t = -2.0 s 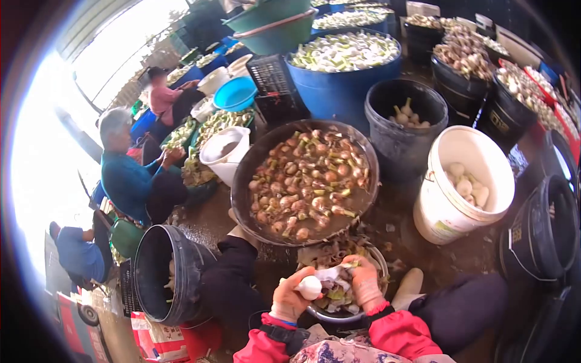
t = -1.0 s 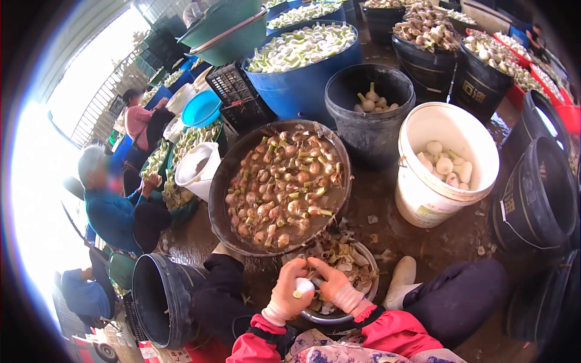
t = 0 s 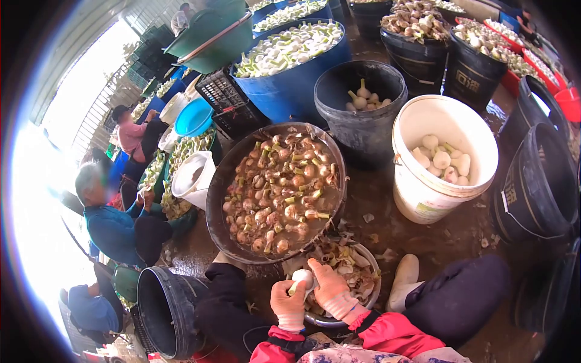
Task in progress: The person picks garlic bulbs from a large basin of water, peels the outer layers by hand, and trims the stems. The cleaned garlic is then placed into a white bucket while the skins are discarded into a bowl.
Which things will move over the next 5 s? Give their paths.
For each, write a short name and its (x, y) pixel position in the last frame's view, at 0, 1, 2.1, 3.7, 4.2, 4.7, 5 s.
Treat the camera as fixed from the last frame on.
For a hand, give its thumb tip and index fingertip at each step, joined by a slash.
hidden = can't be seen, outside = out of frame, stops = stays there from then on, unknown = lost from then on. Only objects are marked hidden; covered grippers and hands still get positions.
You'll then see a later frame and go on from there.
small knife: (315, 282) (319, 280) (322, 271) (320, 286) (317, 282) (344, 263) (309, 288)
garlic bulb: hidden hidden hidden (309, 289) (303, 279) (277, 290) (290, 290)
left hand: (301, 283)/(295, 285) (305, 286)/(296, 285) (320, 221)/(322, 214) (311, 289)/(308, 277) (304, 278)/(301, 268) (258, 287)/(271, 285) (267, 286)/(280, 279)
right hand: (317, 283)/(312, 260) (320, 283)/(315, 260) (329, 273)/(319, 260) (314, 286)/(313, 283) (310, 286)/(309, 279) (345, 262)/(338, 252) (314, 289)/(303, 273)

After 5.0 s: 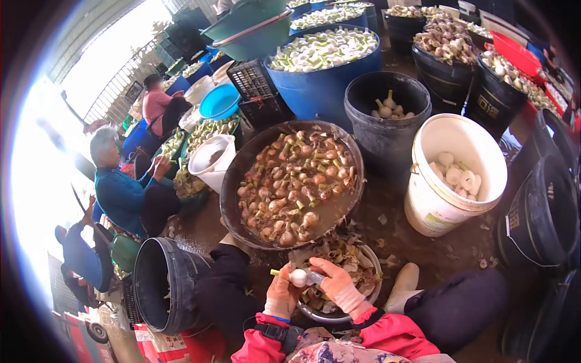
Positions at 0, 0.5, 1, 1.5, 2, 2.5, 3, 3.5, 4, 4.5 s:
small knife: (316, 277) (326, 269) (328, 277) (336, 260) (329, 265) (330, 272) (329, 272) (329, 276) (329, 279) (328, 281)
garlic bulb: (310, 219) (310, 219) (310, 219) (317, 222) (317, 264) (319, 274) (306, 271) (305, 265) (292, 274) (266, 267)
left hand: (276, 269)/(289, 264) (268, 270)/(280, 264) (287, 218)/(290, 216) (309, 220)/(310, 216) (324, 277)/(314, 252) (324, 284)/(319, 264) (293, 263)/(305, 258) (278, 240)/(294, 247) (272, 257)/(298, 263) (248, 262)/(267, 262)
right hand: (321, 279)/(312, 262) (335, 274)/(327, 261) (328, 276)/(326, 266) (335, 261)/(340, 243) (326, 265)/(325, 250) (328, 269)/(327, 251) (331, 273)/(322, 258) (310, 279)/(308, 275) (339, 267)/(334, 263) (328, 287)/(325, 277)

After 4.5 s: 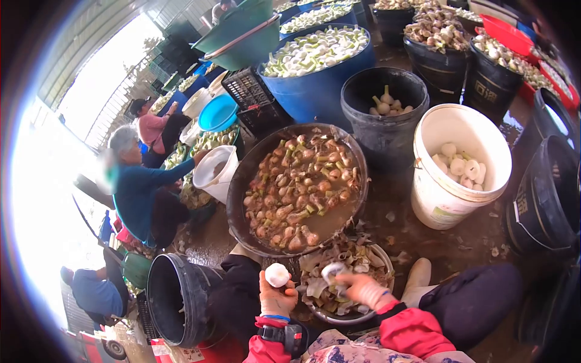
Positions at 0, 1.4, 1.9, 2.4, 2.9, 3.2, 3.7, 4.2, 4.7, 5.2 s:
small knife: (340, 284) (342, 270) (349, 269) (349, 268) (347, 271) (345, 272) (349, 272) (335, 282) hidden hidden
garlic bulb: hidden (318, 232) (341, 271) (322, 276) (337, 274) (331, 272) (331, 274) (316, 274) (319, 268) (307, 296)
left hand: (259, 271)/(277, 270) (318, 229)/(322, 225) (348, 283)/(339, 256) (319, 283)/(306, 255) (341, 279)/(325, 257) (327, 275)/(327, 264) (315, 270)/(318, 255) (297, 264)/(313, 259) (330, 277)/(309, 259) (296, 285)/(308, 276)
right hand: (340, 290)/(336, 280) (342, 269)/(338, 262) (346, 265)/(345, 253) (355, 273)/(351, 258) (347, 272)/(341, 255) (342, 269)/(340, 255) (345, 269)/(339, 258) (329, 281)/(327, 274) (324, 285)/(322, 280) (366, 256)/(361, 255)

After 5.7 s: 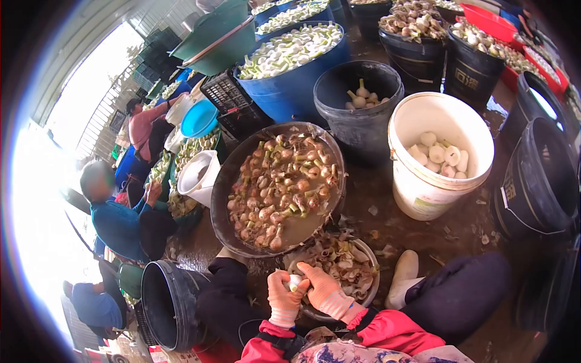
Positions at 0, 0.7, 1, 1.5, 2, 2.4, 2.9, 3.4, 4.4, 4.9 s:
small knife: hidden (320, 283) (321, 276) (321, 265) (330, 257) (331, 264) (323, 270) (318, 273) (341, 254) (329, 261)
garlic bulb: (296, 282) (281, 262) (305, 144) hidden hidden hidden hidden hidden hidden hidden
garlic bulb: hidden hidden hidden hidden (308, 263) (306, 268) (297, 265) (298, 272) (294, 272) (344, 182)
left hand: (308, 282)/(285, 277) (261, 262)/(279, 263) (281, 144)/(302, 147) (335, 195)/(328, 193) (317, 266)/(309, 243) (292, 262)/(300, 253) (282, 251)/(303, 257) (293, 260)/(294, 258) (278, 275)/(284, 268) (320, 174)/(336, 169)
right hand: (309, 283)/(302, 263) (325, 281)/(320, 278) (325, 291)/(312, 287) (317, 260)/(315, 259) (326, 255)/(322, 242) (331, 265)/(321, 247) (323, 271)/(315, 258) (313, 273)/(308, 267) (335, 247)/(330, 237) (321, 282)/(314, 276)

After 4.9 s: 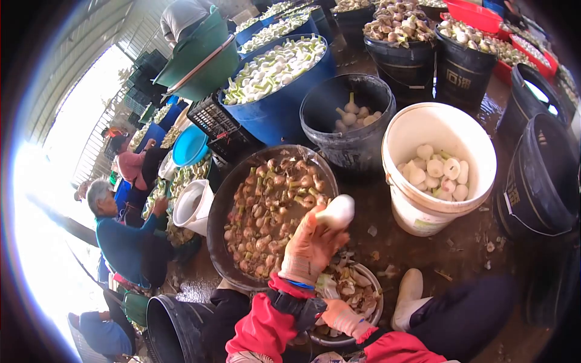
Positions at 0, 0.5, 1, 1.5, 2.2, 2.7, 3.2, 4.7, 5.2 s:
small knife: (328, 295) (321, 298) (330, 291) (331, 298) (330, 298) (313, 313) hidden (324, 295) (335, 280)
garlic bulb: (339, 211) (462, 181) hidden hidden hidden hidden hidden hidden hidden
garlic bulb: hidden hidden (317, 293) (303, 303) (313, 305) (299, 307) (296, 322) (368, 109) (368, 109)
left hand: (308, 217)/(326, 208) (306, 240)/(309, 236) (330, 303)/(327, 282) (289, 302)/(305, 288) (308, 311)/(313, 296) (289, 300)/(292, 296) (297, 326)/(292, 312) (328, 218)/(319, 216) (326, 288)/(320, 265)
right hand: (323, 314)/(315, 308) (327, 296)/(320, 288) (329, 288)/(326, 273) (334, 299)/(320, 285) (327, 297)/(320, 286) (312, 311)/(304, 306) (333, 294)/(329, 285) (317, 292)/(317, 287) (337, 279)/(337, 262)

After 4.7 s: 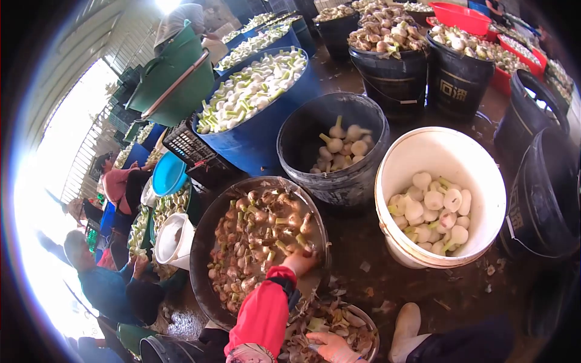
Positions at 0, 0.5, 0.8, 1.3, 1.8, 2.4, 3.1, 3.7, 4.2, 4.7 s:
small knife: (315, 346) (326, 334) (326, 347) (314, 356) (313, 355) (317, 354) (308, 362) (309, 360) (313, 360) (317, 359)
garlic bulb: hidden (309, 333) (315, 351) (301, 357) (296, 354) (301, 357) (297, 359) (290, 358) outside outside
left hand: (315, 259)/(306, 255) (316, 345)/(308, 320) (325, 359)/(312, 342) (283, 359)/(291, 342) (276, 348)/(305, 351) outside/(289, 354) (278, 356)/(284, 343) outside/(281, 347) outside/(273, 358) outside/(279, 359)
right hand: (308, 344)/(307, 338) (327, 333)/(327, 315) (323, 345)/(320, 330) (312, 354)/(306, 342) (316, 356)/(308, 337) (319, 356)/(311, 339) (304, 362)/(303, 357) (305, 358)/(302, 353) (323, 344)/(321, 337) (310, 356)/(305, 344)

